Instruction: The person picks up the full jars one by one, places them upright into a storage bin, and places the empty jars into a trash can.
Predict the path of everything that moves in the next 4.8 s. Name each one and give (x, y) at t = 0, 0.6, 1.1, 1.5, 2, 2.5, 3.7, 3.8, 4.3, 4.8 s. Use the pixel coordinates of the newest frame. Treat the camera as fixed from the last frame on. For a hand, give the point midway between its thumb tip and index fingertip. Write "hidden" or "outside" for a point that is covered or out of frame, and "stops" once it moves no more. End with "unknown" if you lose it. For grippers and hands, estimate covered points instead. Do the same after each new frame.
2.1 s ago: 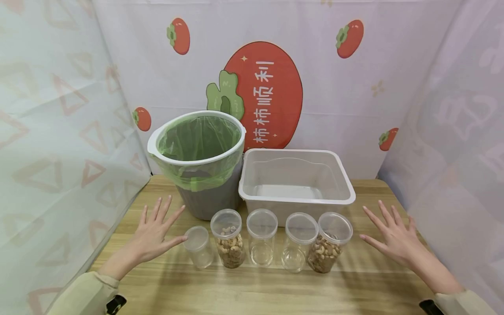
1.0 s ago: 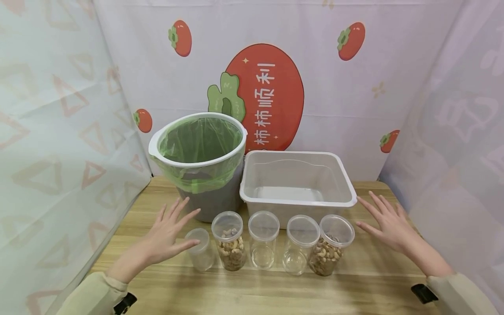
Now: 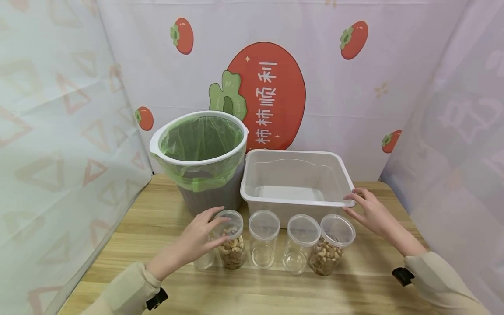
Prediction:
clear lidded jar of nuts: (231, 242) (231, 242) (230, 241) (230, 227) (228, 207) (235, 182) (269, 164) (270, 164) (268, 170) (265, 177)
left hand: (230, 232) (234, 234) (233, 230) (232, 216) (229, 190) (238, 160) (279, 140) (280, 141) (278, 151) (276, 161)

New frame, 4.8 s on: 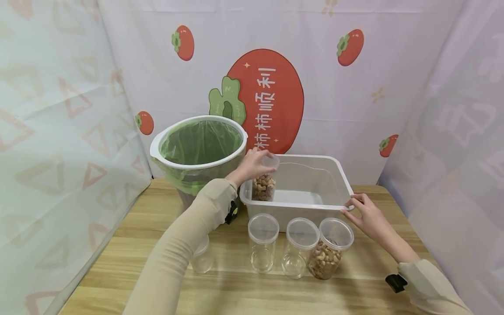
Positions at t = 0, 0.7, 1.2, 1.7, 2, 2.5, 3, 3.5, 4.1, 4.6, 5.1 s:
clear lidded jar of nuts: (265, 180) (266, 187) (265, 190) (262, 192) stops
left hand: (275, 164) (277, 177) (276, 182) (272, 185) (277, 184) (294, 194) (316, 209) (331, 223) (340, 233) (341, 237) (343, 238)

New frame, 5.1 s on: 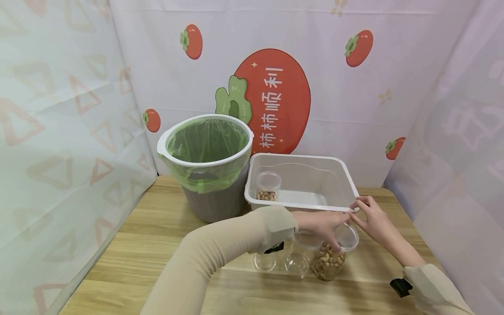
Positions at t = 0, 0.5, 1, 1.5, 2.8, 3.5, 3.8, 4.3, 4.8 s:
clear lidded jar of nuts: (333, 253) (333, 252) (337, 239) (337, 217) (323, 175) (305, 176) (301, 182) (298, 188) (296, 192)
left hand: (348, 240) (348, 240) (350, 221) (345, 196) (329, 148) (312, 156) (309, 165) (304, 176) (303, 185)

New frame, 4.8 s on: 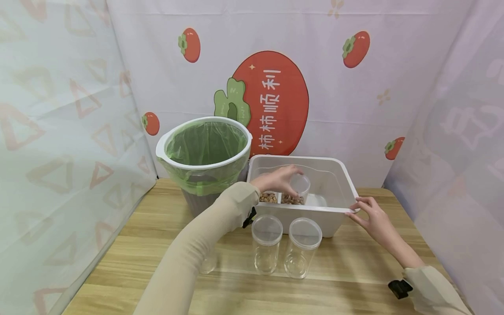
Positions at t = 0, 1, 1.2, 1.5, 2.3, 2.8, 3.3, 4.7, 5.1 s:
tall empty clear lidded jar: (301, 249) (301, 249) (301, 249) (301, 249) (301, 249) (301, 249) (301, 249) (304, 239) (313, 227)
left hand: (302, 186) (298, 189) (299, 186) (302, 176) (260, 171) (217, 172) (188, 169) (183, 167) (183, 168)
right hand: (352, 215) (351, 214) (352, 212) (347, 209) (323, 223) (313, 228) (306, 232) (309, 229) (318, 216)

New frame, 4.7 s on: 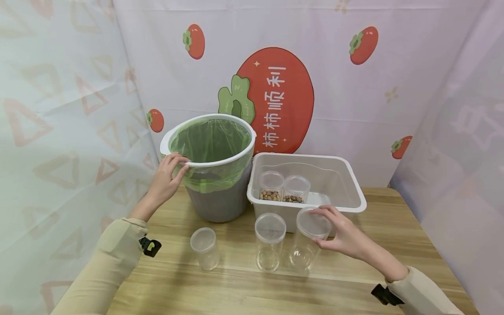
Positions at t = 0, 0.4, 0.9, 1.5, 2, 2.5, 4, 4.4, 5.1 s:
tall empty clear lidded jar: (308, 239) (317, 227) (323, 208) (320, 184) (304, 156) (277, 131) (231, 137) (227, 145) hidden
right hand: (313, 228) (323, 215) (335, 196) (342, 169) (327, 143) (298, 115) (230, 119) (226, 132) (232, 144)

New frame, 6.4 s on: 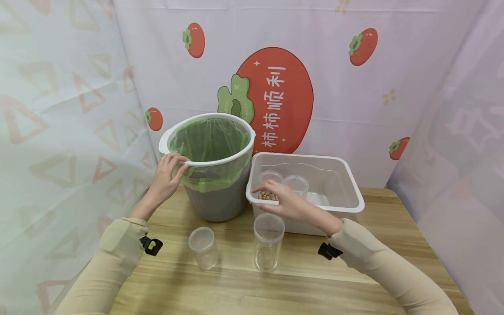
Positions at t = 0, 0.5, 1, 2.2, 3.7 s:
tall empty clear lidded jar: (268, 242) (268, 242) (268, 242) (267, 240) (269, 209)
right hand: (255, 201) (262, 219) (263, 229) (264, 228) (283, 198)

